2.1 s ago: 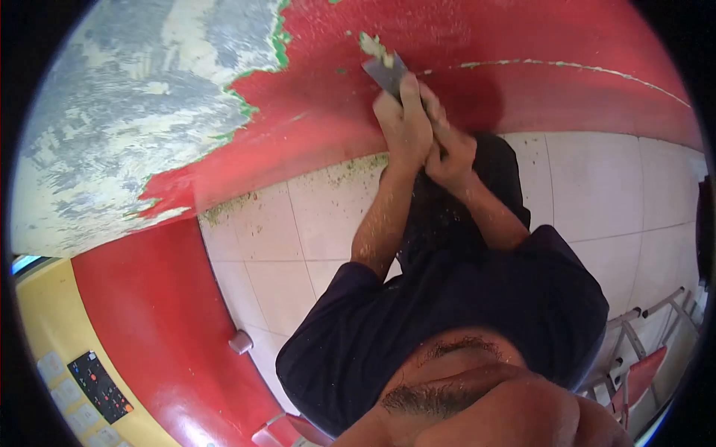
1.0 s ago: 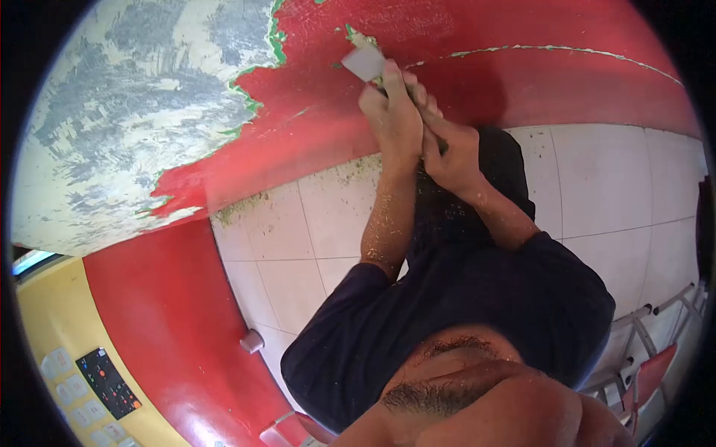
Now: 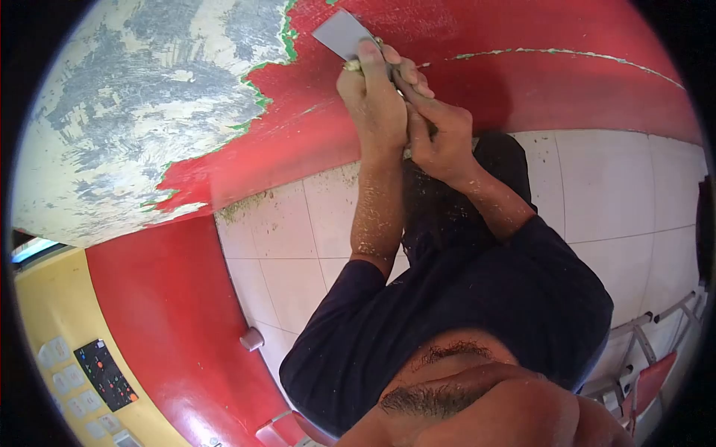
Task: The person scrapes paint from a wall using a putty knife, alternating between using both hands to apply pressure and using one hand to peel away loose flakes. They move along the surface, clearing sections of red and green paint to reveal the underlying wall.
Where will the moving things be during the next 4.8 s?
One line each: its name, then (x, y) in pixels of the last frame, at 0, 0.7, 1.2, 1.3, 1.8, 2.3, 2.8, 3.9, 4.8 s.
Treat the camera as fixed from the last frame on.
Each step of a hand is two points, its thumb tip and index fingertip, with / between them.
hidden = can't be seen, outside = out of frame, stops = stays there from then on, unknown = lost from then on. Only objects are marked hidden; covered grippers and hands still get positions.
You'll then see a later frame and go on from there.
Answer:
metal putty knife: (354, 45) (356, 46) (382, 68) (347, 40) (396, 80) (374, 62) (378, 64) (366, 55) (355, 43)
left hand: (361, 42)/(396, 60) (373, 51)/(396, 67) (394, 64)/(418, 84) (358, 30)/(390, 52) (405, 79)/(422, 96) (387, 63)/(407, 76) (384, 61)/(403, 76) (375, 38)/(402, 59) (374, 39)/(404, 60)
right hand: (412, 113)/(400, 85) (409, 113)/(397, 87) (427, 118)/(416, 91) (415, 110)/(404, 81) (430, 133)/(423, 115) (425, 116)/(414, 95) (428, 123)/(417, 99) (417, 109)/(399, 74) (416, 105)/(399, 70)

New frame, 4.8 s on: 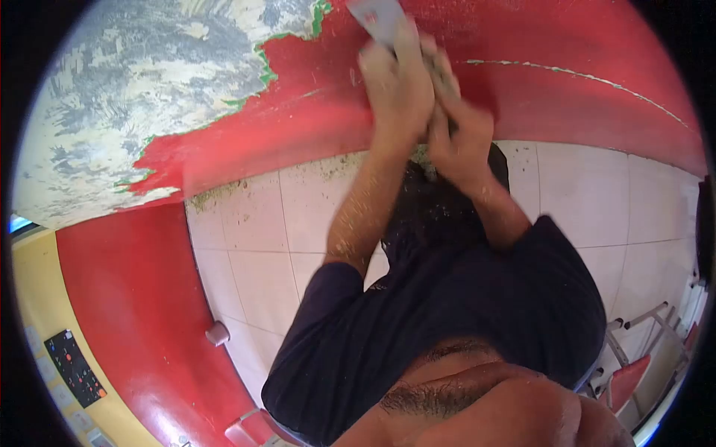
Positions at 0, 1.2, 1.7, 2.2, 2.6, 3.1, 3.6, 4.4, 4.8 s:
metal putty knife: (388, 29) (387, 32) (408, 25) (564, 122) (546, 122) (424, 74) (421, 77) (423, 52) (414, 51)
left hand: (409, 29)/(432, 55) (403, 27)/(426, 52) outside (431, 50)/(419, 41) (440, 48)/(436, 47) (419, 74)/(449, 77) (417, 79)/(444, 84) (418, 57)/(450, 68) (416, 54)/(447, 65)
right hand: (435, 99)/(427, 63) (432, 105)/(420, 69) (437, 53)/(428, 11) (560, 158)/(567, 133) (543, 158)/(550, 134) (463, 134)/(456, 114) (466, 134)/(458, 118) (476, 127)/(466, 110) (468, 118)/(459, 103)

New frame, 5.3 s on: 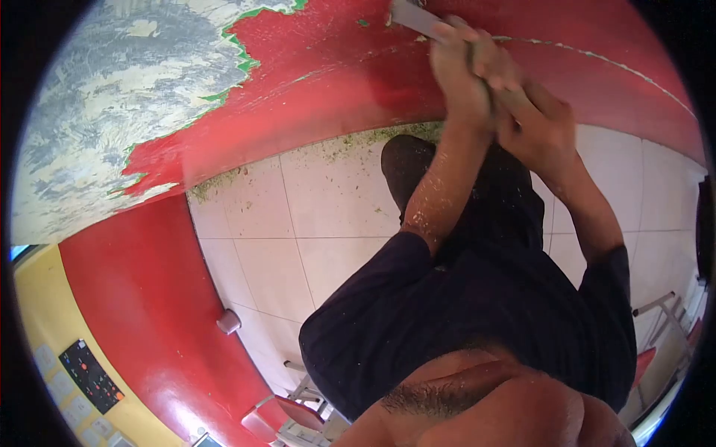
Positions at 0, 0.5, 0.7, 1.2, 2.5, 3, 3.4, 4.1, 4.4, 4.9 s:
metal putty knife: (427, 26) (437, 34) (436, 34) (436, 33) (410, 29) (399, 30) (405, 47) (393, 26) (386, 13) (402, 13)
left hand: (421, 24)/(458, 31) (434, 32)/(473, 44) (438, 36)/(475, 45) (437, 32)/(475, 44) (419, 24)/(456, 51) (400, 24)/(440, 50) (404, 39)/(439, 58) (405, 13)/(443, 39) outside/(437, 28) outside/(452, 33)
right hand: (494, 101)/(489, 84) (507, 113)/(495, 100) (502, 110)/(491, 97) (496, 105)/(489, 88) (472, 109)/(461, 93) (454, 108)/(448, 89) (456, 113)/(449, 99) (452, 104)/(446, 89) (450, 91)/(445, 73) (459, 96)/(453, 83)

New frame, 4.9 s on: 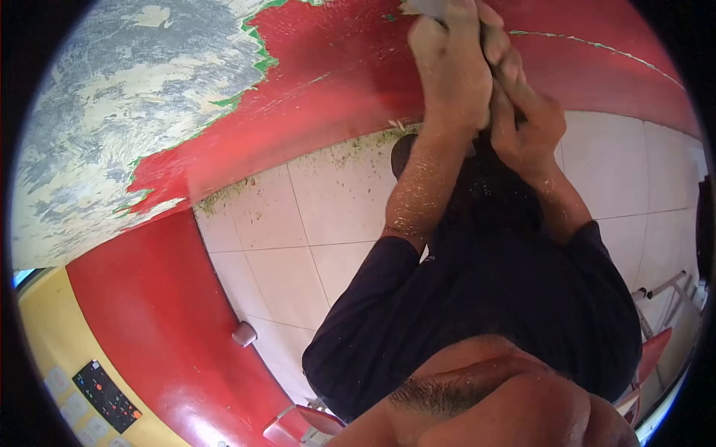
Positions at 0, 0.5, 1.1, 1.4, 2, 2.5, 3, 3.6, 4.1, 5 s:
metal putty knife: (434, 8) (444, 28) (439, 33) (428, 11) (431, 5) outside (452, 23) (434, 26) (438, 14) (452, 25)
left hand: outside/(488, 30) (459, 23)/(487, 54) (451, 29)/(477, 57) outside/(478, 29) outside/(479, 30) outside/(487, 37) outside/(492, 31) (442, 10)/(476, 43) (451, 13)/(484, 40) outside/(488, 38)
right hand: (490, 92)/(484, 78) (494, 107)/(490, 86) (482, 109)/(477, 89) (482, 104)/(475, 83) (489, 94)/(482, 70) (498, 89)/(488, 62) (504, 98)/(498, 74) (494, 104)/(488, 82) (505, 100)/(499, 84) (501, 98)/(496, 79)

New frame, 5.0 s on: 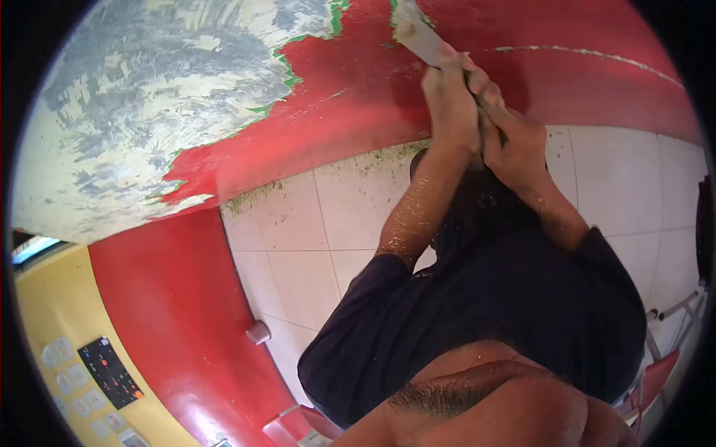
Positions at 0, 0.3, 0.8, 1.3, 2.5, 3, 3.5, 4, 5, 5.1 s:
metal putty knife: (432, 50) (436, 56) (425, 41) (442, 37) (572, 126) (571, 134) (556, 137) (447, 68) (433, 27) (439, 61)
left hand: (426, 26)/(462, 58) (434, 42)/(467, 64) (434, 32)/(466, 60) outside/(449, 25) (436, 24)/(426, 25) (470, 65)/(454, 66) (449, 55)/(445, 54) (445, 69)/(469, 74) (439, 30)/(467, 50) (443, 61)/(466, 76)
right hand: (478, 108)/(471, 92) (486, 117)/(480, 102) (477, 109)/(470, 93) (468, 87)/(459, 64) (575, 165)/(578, 138) (574, 171)/(578, 147) (559, 174)/(561, 149) (473, 127)/(470, 107) (469, 107)/(463, 84) (472, 117)/(466, 93)

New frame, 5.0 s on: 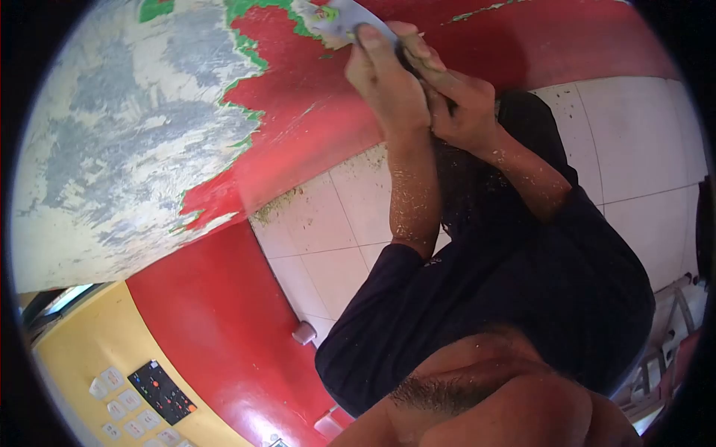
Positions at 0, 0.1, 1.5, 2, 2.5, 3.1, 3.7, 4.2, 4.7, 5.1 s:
metal putty knife: (360, 22) (388, 53) (351, 35) (276, 28) (308, 41) (318, 46) (313, 36) (298, 40) (314, 35) (277, 35)
left hand: (358, 27)/(405, 34) (389, 53)/(423, 60) (350, 35)/(400, 41) (290, 26)/(360, 12) (305, 25)/(372, 30) (321, 29)/(372, 18) (330, 30)/(388, 28) (295, 23)/(363, 14) (310, 29)/(382, 24) (267, 20)/(337, 4)
right hand: (434, 95)/(417, 73) (442, 104)/(427, 81) (426, 92)/(403, 63) (413, 87)/(380, 52) (412, 95)/(383, 65) (420, 101)/(393, 70) (425, 91)/(397, 60) (412, 88)/(386, 57) (420, 90)/(388, 56) (399, 77)/(364, 42)

